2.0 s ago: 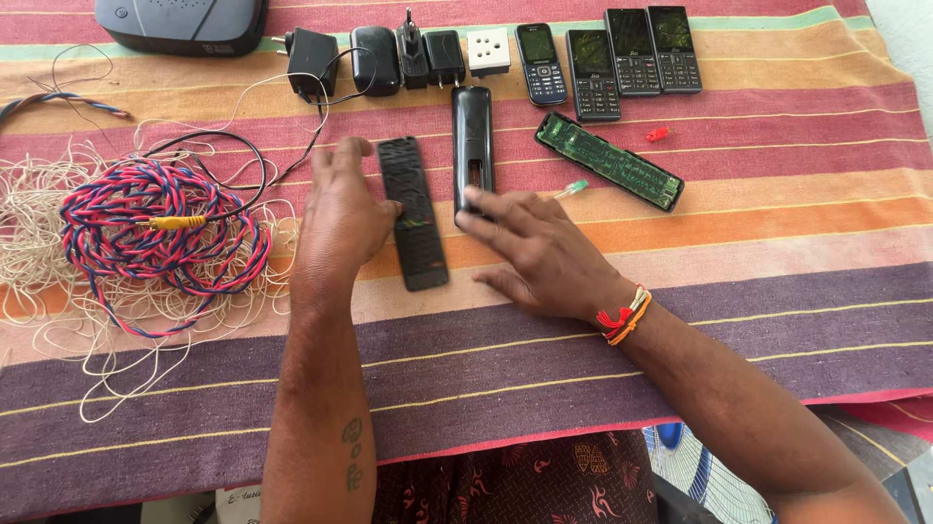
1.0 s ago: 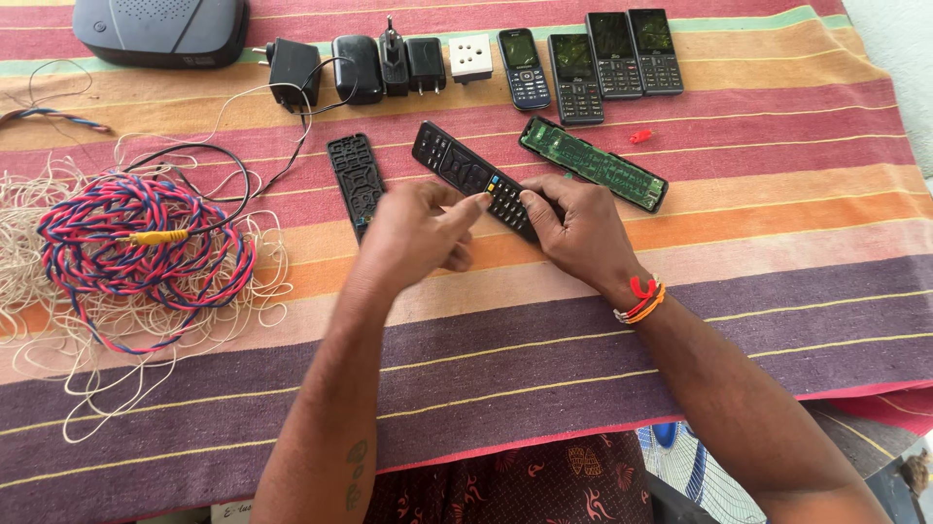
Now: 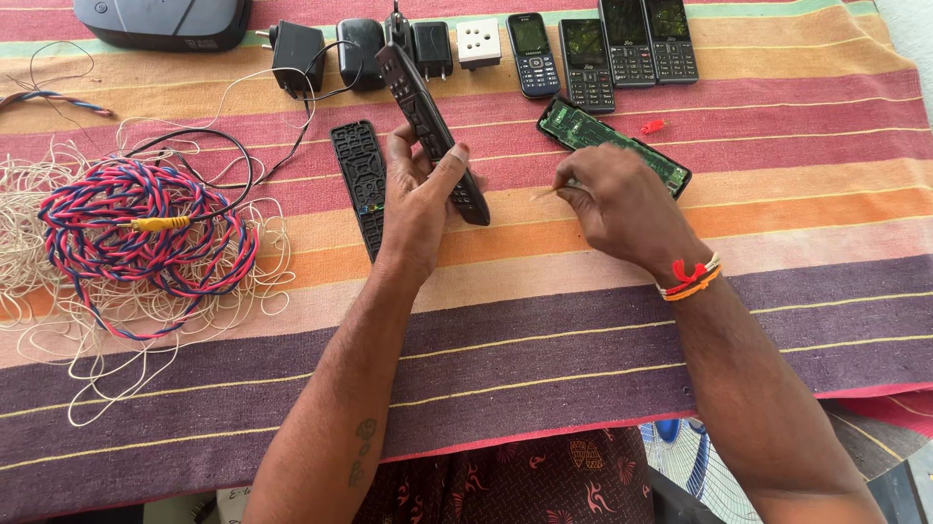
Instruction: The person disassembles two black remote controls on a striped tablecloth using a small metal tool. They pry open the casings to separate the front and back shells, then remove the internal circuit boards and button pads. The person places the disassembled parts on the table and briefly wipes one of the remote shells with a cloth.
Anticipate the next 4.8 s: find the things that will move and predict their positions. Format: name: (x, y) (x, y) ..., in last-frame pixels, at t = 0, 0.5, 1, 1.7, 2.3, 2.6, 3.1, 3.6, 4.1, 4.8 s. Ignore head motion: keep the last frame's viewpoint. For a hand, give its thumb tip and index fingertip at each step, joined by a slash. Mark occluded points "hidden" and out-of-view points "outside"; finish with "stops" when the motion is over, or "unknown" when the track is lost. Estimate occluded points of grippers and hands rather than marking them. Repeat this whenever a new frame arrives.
black remote control: (433, 134) (440, 136) (435, 135) (444, 131) (466, 132) (468, 132) (449, 133) (421, 129) (422, 128) (434, 127)
small green-handled screwdriver: (557, 191) (529, 199) (517, 199) (515, 201) (502, 206) (505, 207) (525, 203) (526, 222) (505, 214) (497, 213)
left hand: (460, 149)/(433, 127) (471, 151)/(441, 129) (467, 150)/(437, 130) (485, 155)/(444, 122) (501, 158)/(476, 130) (500, 160)/(475, 129) (481, 148)/(465, 136) (461, 139)/(434, 133) (466, 144)/(434, 135) (485, 151)/(450, 136)
right hand: (560, 196)/(563, 186) (527, 210)/(525, 194) (527, 212)/(518, 194) (536, 213)/(521, 196) (528, 215)/(505, 198) (513, 216)/(499, 200) (530, 212)/(506, 193) (515, 222)/(508, 206) (519, 233)/(506, 209) (514, 226)/(494, 208)

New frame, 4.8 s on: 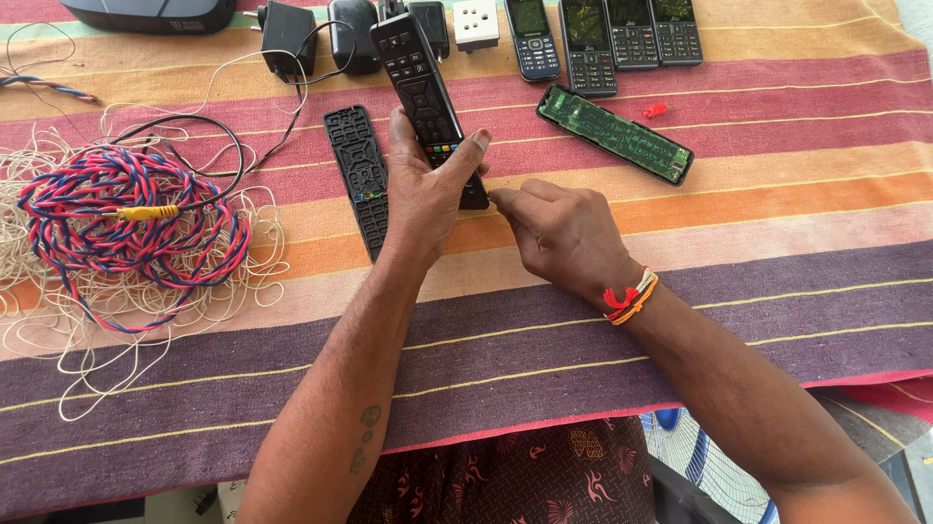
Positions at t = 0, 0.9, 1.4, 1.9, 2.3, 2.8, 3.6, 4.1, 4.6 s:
black remote control: (429, 112) (444, 116) (435, 114) (444, 118) (450, 119) (459, 121) (462, 127) (482, 145) (482, 145)
small green-handled screwdriver: (494, 201) (503, 203) (523, 186) (505, 181) (497, 177) (510, 176) (531, 175) (538, 186) (525, 188)
left hand: (482, 137)/(446, 122) (497, 167)/(454, 116) (455, 125)/(450, 117) (464, 129)/(459, 119) (475, 135)/(465, 125) (481, 133)/(475, 129) (491, 143)/(474, 128) (514, 202)/(467, 110) (514, 198)/(461, 106)
right hand: (512, 214)/(492, 196) (509, 205)/(502, 213) (522, 190)/(506, 169) (514, 196)/(497, 165) (525, 194)/(500, 167) (525, 196)/(501, 177) (544, 178)/(535, 168) (538, 188)/(527, 172) (527, 199)/(518, 175)

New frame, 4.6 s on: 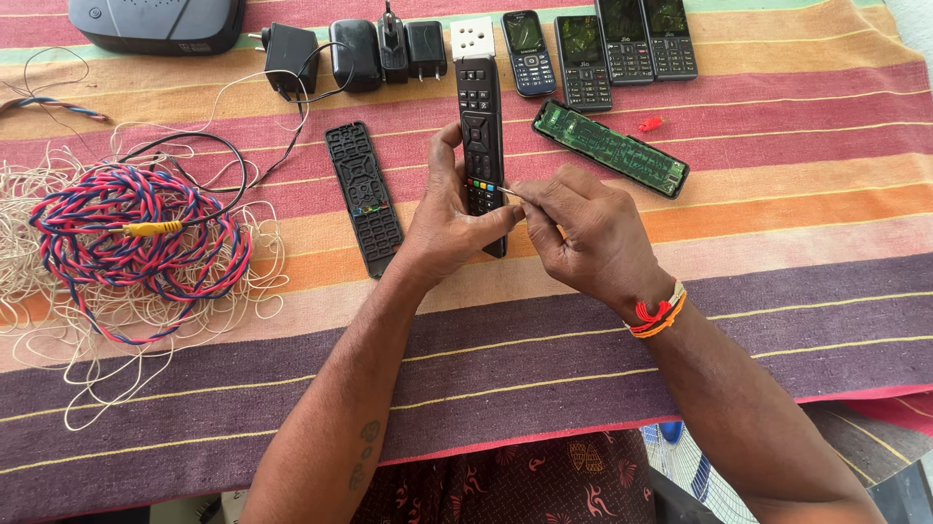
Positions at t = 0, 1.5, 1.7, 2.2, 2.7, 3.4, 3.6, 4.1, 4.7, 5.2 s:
black remote control: (483, 157) (514, 161) (477, 149) (506, 176) (506, 175) (510, 175) (512, 173) (524, 177) (494, 183) (493, 205)
small green-handled screwdriver: (523, 199) (529, 209) (565, 202) (552, 186) (554, 190) (537, 182) (540, 182) (559, 167) (548, 169) (545, 166)
left hand: (513, 209)/(462, 120) (506, 227)/(489, 119) (486, 210)/(459, 106) (499, 240)/(505, 133) (505, 234)/(504, 133) (504, 236)/(499, 128) (508, 235)/(500, 127) (506, 241)/(518, 141) (516, 193)/(501, 160) (524, 206)/(487, 139)
right hand: (526, 210)/(516, 187) (540, 212)/(533, 230) (566, 193)/(558, 212) (545, 187)/(543, 173) (542, 190)/(540, 180) (560, 197)/(546, 176) (546, 186)/(543, 182) (566, 172)/(560, 170) (551, 172)/(538, 151) (548, 174)/(539, 152)

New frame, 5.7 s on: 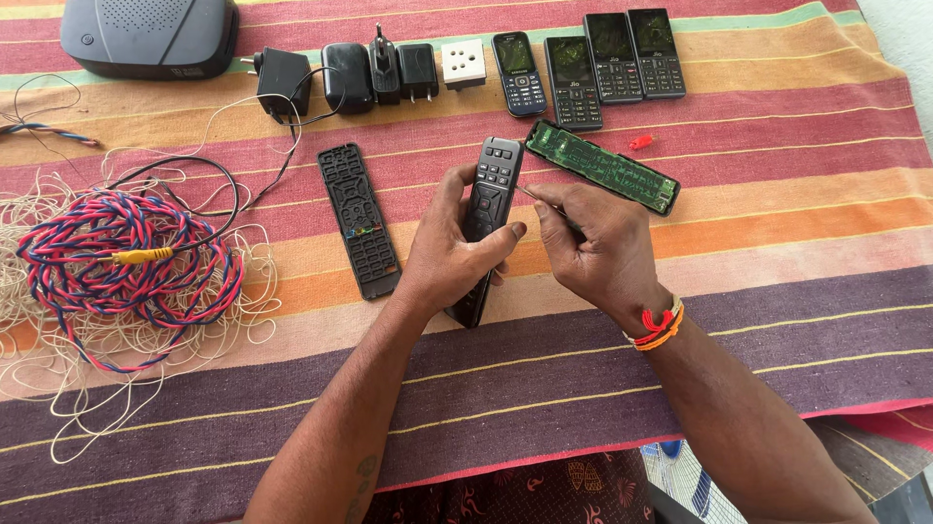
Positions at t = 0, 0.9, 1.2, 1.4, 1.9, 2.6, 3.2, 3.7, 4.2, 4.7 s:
small green-handled screwdriver: (550, 208) (547, 203) (536, 198) (535, 198) (531, 196) (531, 201) (535, 208) (538, 208) (540, 201) (557, 204)
left hand: (519, 228)/(482, 167) (518, 227)/(482, 170) (518, 230)/(482, 172) (518, 230)/(482, 172) (516, 235)/(473, 166) (509, 245)/(473, 169) (507, 252)/(485, 184) (516, 246)/(482, 167) (516, 236)/(485, 178) (505, 251)/(489, 176)
right hand: (539, 205)/(533, 189) (540, 202)/(534, 186) (538, 204)/(529, 184) (539, 204)/(526, 181) (542, 209)/(533, 189) (535, 205)/(526, 205) (544, 205)/(534, 224) (542, 217)/(544, 204) (543, 204)/(538, 198) (574, 207)/(570, 200)

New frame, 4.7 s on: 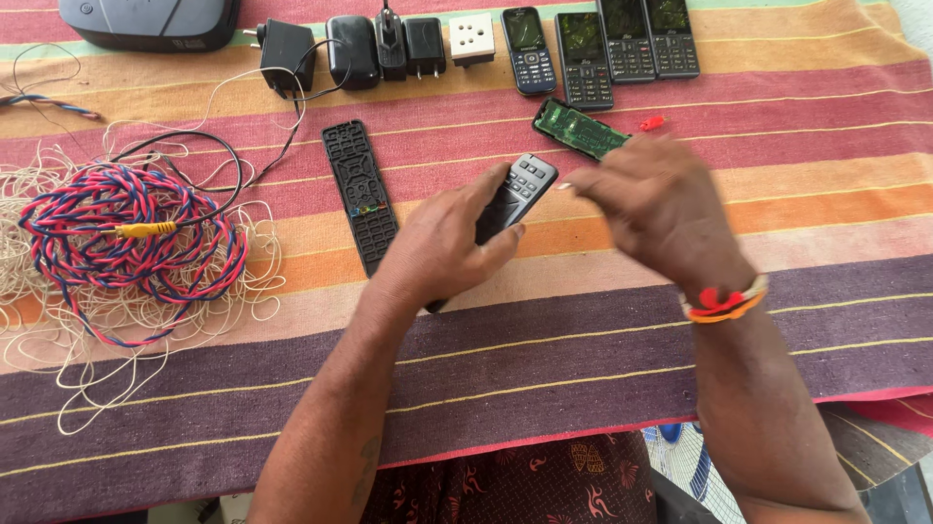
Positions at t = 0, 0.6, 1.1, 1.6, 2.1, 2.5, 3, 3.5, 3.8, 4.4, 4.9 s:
black remote control: (493, 227) (490, 210) (493, 211) (499, 215) (503, 213) (504, 215) (506, 218) (502, 218) (505, 215) (475, 187) (487, 179)
small green-handled screwdriver: (566, 186) (541, 208) (540, 210) (533, 207) (529, 204) (530, 208) (535, 209) (530, 209) (535, 207) (543, 205) (547, 206)
left hand: (511, 234)/(496, 157) (465, 161)/(497, 160) (471, 164)/(502, 159) (520, 253)/(488, 150) (524, 252)/(496, 145) (528, 258)/(493, 148) (534, 258)/(494, 148) (530, 263)/(495, 152) (533, 259)/(491, 146) (478, 170)/(466, 143) (488, 174)/(477, 143)
right hand: (583, 189)/(579, 182) (540, 213)/(527, 196) (531, 213)/(519, 196) (538, 214)/(527, 196) (564, 218)/(534, 199) (553, 214)/(531, 198) (545, 211)/(532, 213) (564, 219)/(532, 204) (543, 209)/(531, 213) (519, 225)/(517, 203) (516, 251)/(512, 208)

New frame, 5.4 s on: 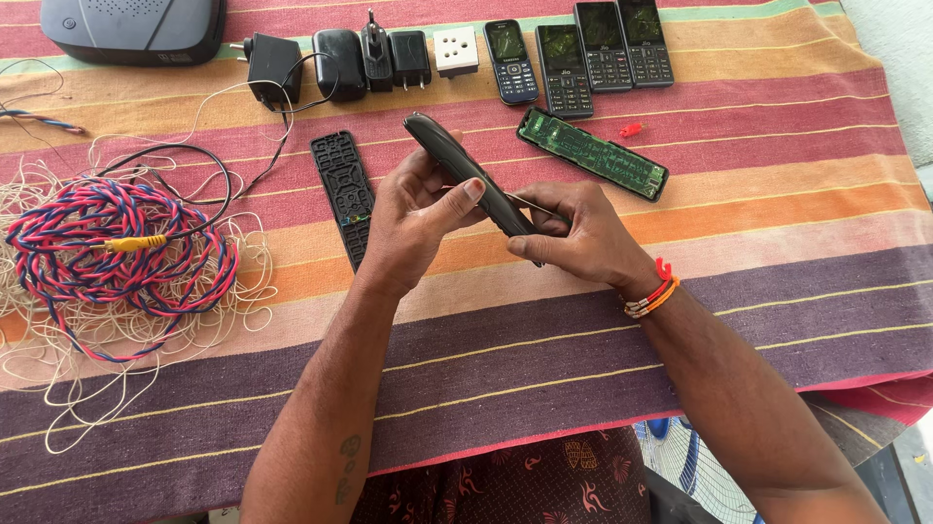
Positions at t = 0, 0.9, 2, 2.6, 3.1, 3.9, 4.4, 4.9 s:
black remote control: (474, 188) (457, 198) (469, 184) (476, 179) (461, 180) (473, 167) (468, 179) (477, 187)
small green-handled screwdriver: (538, 208) (524, 199) (559, 192) (559, 192) hidden hidden hidden hidden
left hand: (476, 185)/(463, 143) (460, 178)/(446, 154) (484, 184)/(444, 146) (490, 187)/(453, 140) (459, 173)/(449, 149) (497, 213)/(490, 170) (448, 168)/(451, 150) (474, 193)/(459, 131)
right hand: (511, 247)/(502, 207) (526, 204)/(523, 187) (515, 227)/(496, 170) (515, 236)/(505, 160) (505, 235)/(494, 184) (516, 238)/(499, 172) (520, 247)/(496, 177) (505, 264)/(498, 157)

